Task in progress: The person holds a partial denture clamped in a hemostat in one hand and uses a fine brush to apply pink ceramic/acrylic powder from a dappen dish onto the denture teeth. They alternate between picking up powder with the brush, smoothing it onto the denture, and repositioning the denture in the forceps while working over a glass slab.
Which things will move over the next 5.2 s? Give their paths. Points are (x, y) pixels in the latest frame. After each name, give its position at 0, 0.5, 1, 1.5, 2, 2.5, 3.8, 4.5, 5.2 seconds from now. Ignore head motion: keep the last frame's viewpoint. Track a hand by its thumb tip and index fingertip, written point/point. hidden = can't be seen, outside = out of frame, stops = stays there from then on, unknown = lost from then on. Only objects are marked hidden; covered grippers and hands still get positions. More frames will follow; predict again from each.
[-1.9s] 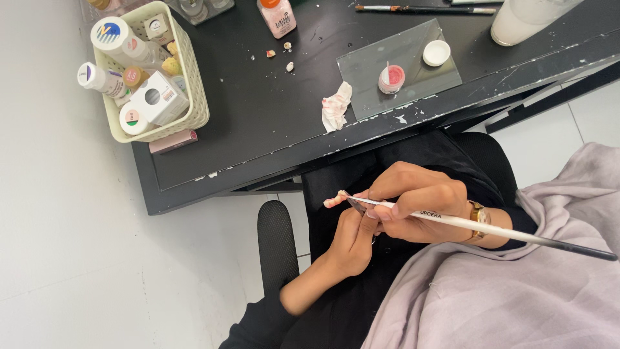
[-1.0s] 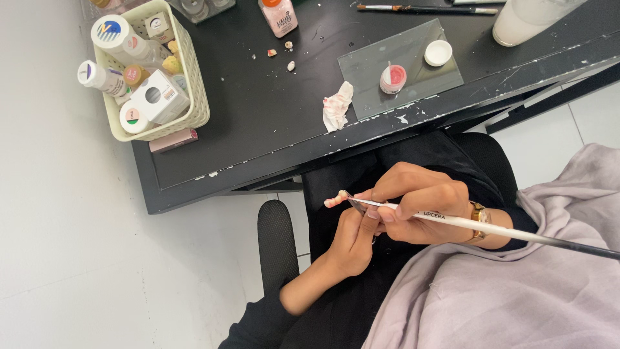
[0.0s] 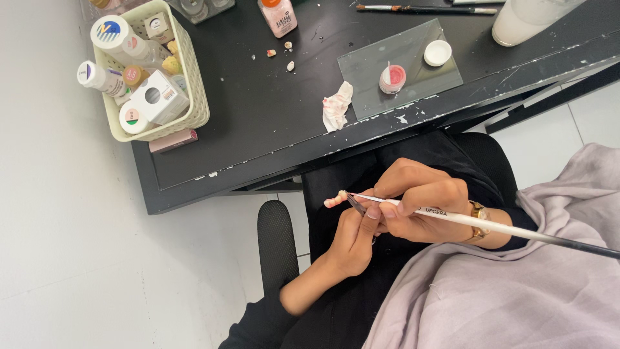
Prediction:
long white brush with black end: (485, 225) (485, 231) (469, 233) stops
right hand: (381, 208)/(400, 199) (377, 216)/(400, 211) (370, 216)/(389, 204) stops

